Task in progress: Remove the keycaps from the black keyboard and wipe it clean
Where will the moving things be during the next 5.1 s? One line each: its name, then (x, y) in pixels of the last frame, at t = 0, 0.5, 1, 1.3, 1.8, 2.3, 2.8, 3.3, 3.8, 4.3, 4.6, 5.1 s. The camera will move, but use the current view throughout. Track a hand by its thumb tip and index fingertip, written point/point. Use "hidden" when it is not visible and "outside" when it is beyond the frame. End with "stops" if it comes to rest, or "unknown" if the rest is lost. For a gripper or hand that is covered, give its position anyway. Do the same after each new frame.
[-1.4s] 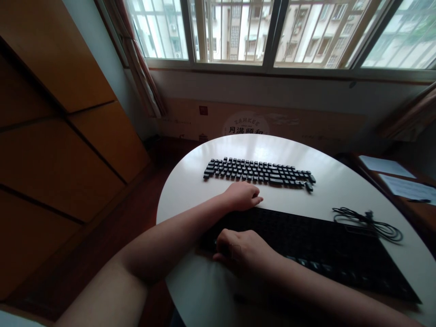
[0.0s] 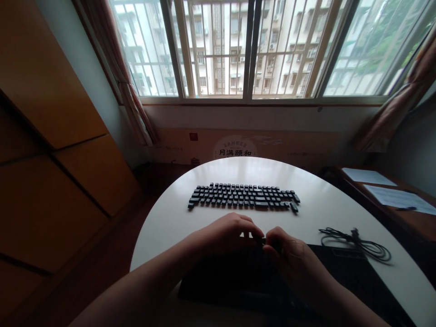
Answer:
wire keycap puller: (278, 245) (283, 238) (281, 240) (280, 241) (278, 243) (277, 245) (263, 272) (237, 273) (227, 291) (234, 285) (241, 278) (274, 242)
small black keycap: (260, 242) (237, 222) (200, 200) (198, 207) stops
small black keycap: (209, 291) (209, 291) (209, 291) (209, 291) (209, 291) (209, 291) (209, 291) (209, 291) (209, 291) (209, 291) (215, 288) (251, 245)
left hand: (257, 248)/(267, 242) (236, 225)/(246, 225) (200, 200)/(204, 198) (197, 208)/(200, 207) (195, 209)/(199, 206) (202, 188)/(201, 188) (252, 228)/(245, 229) (253, 231)/(244, 233) (253, 231)/(244, 233) (252, 230)/(244, 232) (252, 229)/(243, 232) (256, 229)/(255, 229)
right hand: (264, 245)/(268, 250) (270, 238)/(274, 243) (268, 240)/(271, 245) (268, 242)/(272, 248) (267, 246)/(271, 251) (267, 247)/(270, 252) (248, 279)/(252, 282) (222, 282)/(225, 286) (213, 304)/(219, 304) (220, 294)/(220, 293) (224, 286)/(226, 287) (260, 244)/(263, 248)

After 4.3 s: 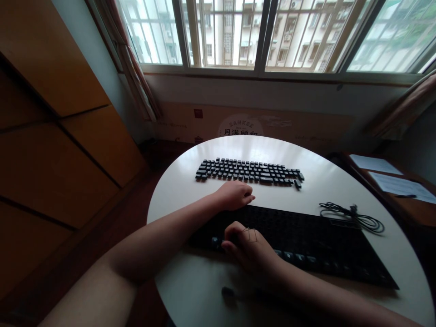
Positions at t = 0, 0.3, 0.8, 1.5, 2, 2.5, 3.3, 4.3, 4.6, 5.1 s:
wire keycap puller: (236, 237) (244, 232) (276, 205) (287, 199) (279, 206) (277, 210) (276, 212) (278, 210) (264, 224) (260, 240)
small black keycap: (215, 242) (220, 238) (255, 206) (229, 171) (211, 175) (209, 175) (209, 174) (212, 176) stops
left hand: (254, 199)/(246, 201) (254, 198)/(245, 201) (259, 196)/(257, 196) (227, 176)/(232, 173) (209, 179)/(211, 177) (208, 180)/(210, 177) (208, 179)/(210, 176) (228, 168)/(224, 169) (262, 203)/(256, 202) (261, 206)/(255, 205)
right hand: (225, 243)/(225, 242) (228, 236)/(230, 238) (263, 206)/(265, 210) (274, 199)/(276, 203) (267, 205)/(270, 209) (264, 209)/(266, 212) (264, 210)/(266, 213) (264, 213)/(265, 219) (251, 232)/(257, 236) (246, 251)/(252, 249)

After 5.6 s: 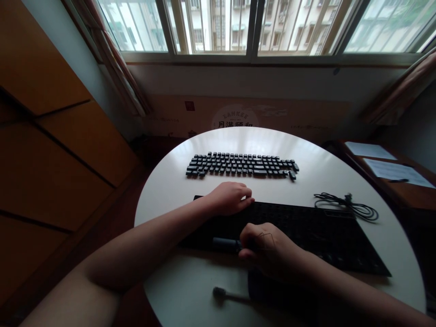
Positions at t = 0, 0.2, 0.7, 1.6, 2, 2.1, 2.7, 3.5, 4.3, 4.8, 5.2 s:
wire keycap puller: (253, 242) (254, 241) (266, 221) (266, 227) (270, 220) (270, 217) (312, 184) (301, 188) (296, 192) stops
black spacebar keycap: (234, 243) (234, 244) (241, 228) (242, 234) (241, 216) (241, 214) (238, 177) (226, 182) (223, 178) (221, 175) (221, 174)
left hand: (253, 201)/(246, 203) (254, 201)/(245, 203) (253, 198)/(247, 201) (221, 237)/(212, 236) (221, 220)/(216, 223) (222, 217)/(218, 220) (221, 181)/(219, 182) (215, 182)/(217, 180) (216, 178)/(219, 177) (215, 176)/(217, 174) (215, 174)/(217, 173)
right hand: (238, 254)/(244, 249) (238, 255)/(244, 250) (252, 228)/(258, 230) (248, 231)/(255, 235) (257, 219)/(262, 225) (258, 217)/(263, 223) (296, 178)/(296, 191) (290, 181)/(290, 194) (288, 186)/(289, 199) stops

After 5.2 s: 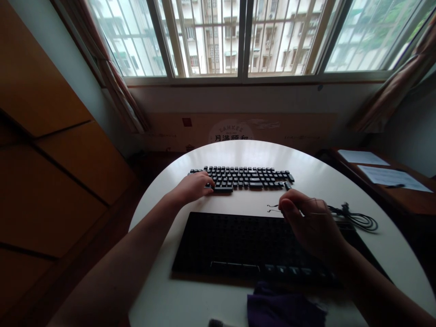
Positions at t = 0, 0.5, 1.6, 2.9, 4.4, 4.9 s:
wire keycap puller: (290, 207) (290, 208) (292, 207) (291, 247) (310, 244) (306, 247)
small black keycap: (269, 270) (269, 270) (269, 270) (269, 270) (284, 237) (279, 234)
left hand: (212, 189)/(214, 188) (211, 185)/(213, 184) (215, 186)/(215, 185) (269, 223)/(256, 226) (278, 242)/(277, 232) (271, 238)/(277, 233)
right hand: (282, 201)/(283, 214) (282, 201)/(284, 214) (285, 200)/(287, 214) (277, 242)/(295, 264) (294, 234)/(305, 256) (290, 241)/(310, 262)

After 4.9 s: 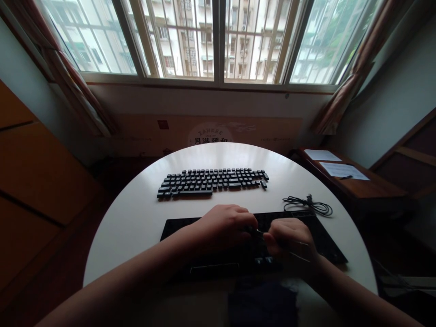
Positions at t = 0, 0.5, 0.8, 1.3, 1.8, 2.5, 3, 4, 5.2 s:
wire keycap puller: (278, 240) (285, 233) (285, 229) (285, 232) (285, 233) (293, 227) (285, 243) (289, 245) (295, 215)
small black keycap: (255, 232) (227, 196) (218, 185) (219, 191) stops
small black keycap: (259, 262) (259, 262) (259, 262) (259, 262) (259, 262) (259, 262) (259, 262) (259, 262) (255, 203)
left hand: (249, 237)/(254, 231) (225, 199)/(231, 194) (217, 187)/(219, 184) (216, 194)/(219, 191) (216, 193)/(218, 190) (250, 207)/(244, 210) (257, 216)/(251, 214) (257, 217)/(251, 215) (256, 203)/(254, 212)
right hand: (265, 236)/(282, 253) (271, 224)/(286, 241) (271, 222)/(283, 238) (272, 225)/(284, 241) (274, 225)/(286, 241) (283, 214)/(292, 235) (270, 233)/(278, 255) (277, 231)/(287, 253) (282, 217)/(273, 218)

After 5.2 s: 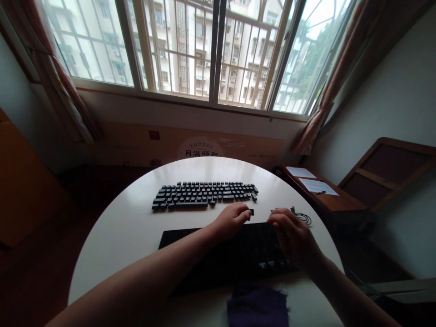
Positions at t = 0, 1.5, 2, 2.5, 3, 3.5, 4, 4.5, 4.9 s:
wire keycap puller: (284, 221) (241, 204) (241, 203) (270, 208) (283, 241) (283, 247) (282, 264) (290, 246) (266, 234)
small black keycap: (251, 213) (220, 203) stops
small black keycap: (263, 265) (263, 265) (263, 265) (263, 265) (263, 265) (263, 265) (263, 265) (266, 252) (245, 234)
left hand: (251, 213)/(249, 221) (228, 231)/(220, 239) (228, 230)/(220, 238) (229, 229)/(220, 236) (240, 237)/(228, 239) (238, 241)/(228, 242) (239, 241)/(229, 243) (241, 243)/(229, 242) (244, 239)/(236, 234)
right hand: (275, 223)/(267, 224) (221, 206)/(219, 204) (222, 205)/(219, 201) (261, 197)/(255, 206) (272, 228)/(275, 247) (268, 240)/(276, 260) (266, 254)/(283, 273) (278, 231)/(283, 251) (261, 224)/(257, 244)

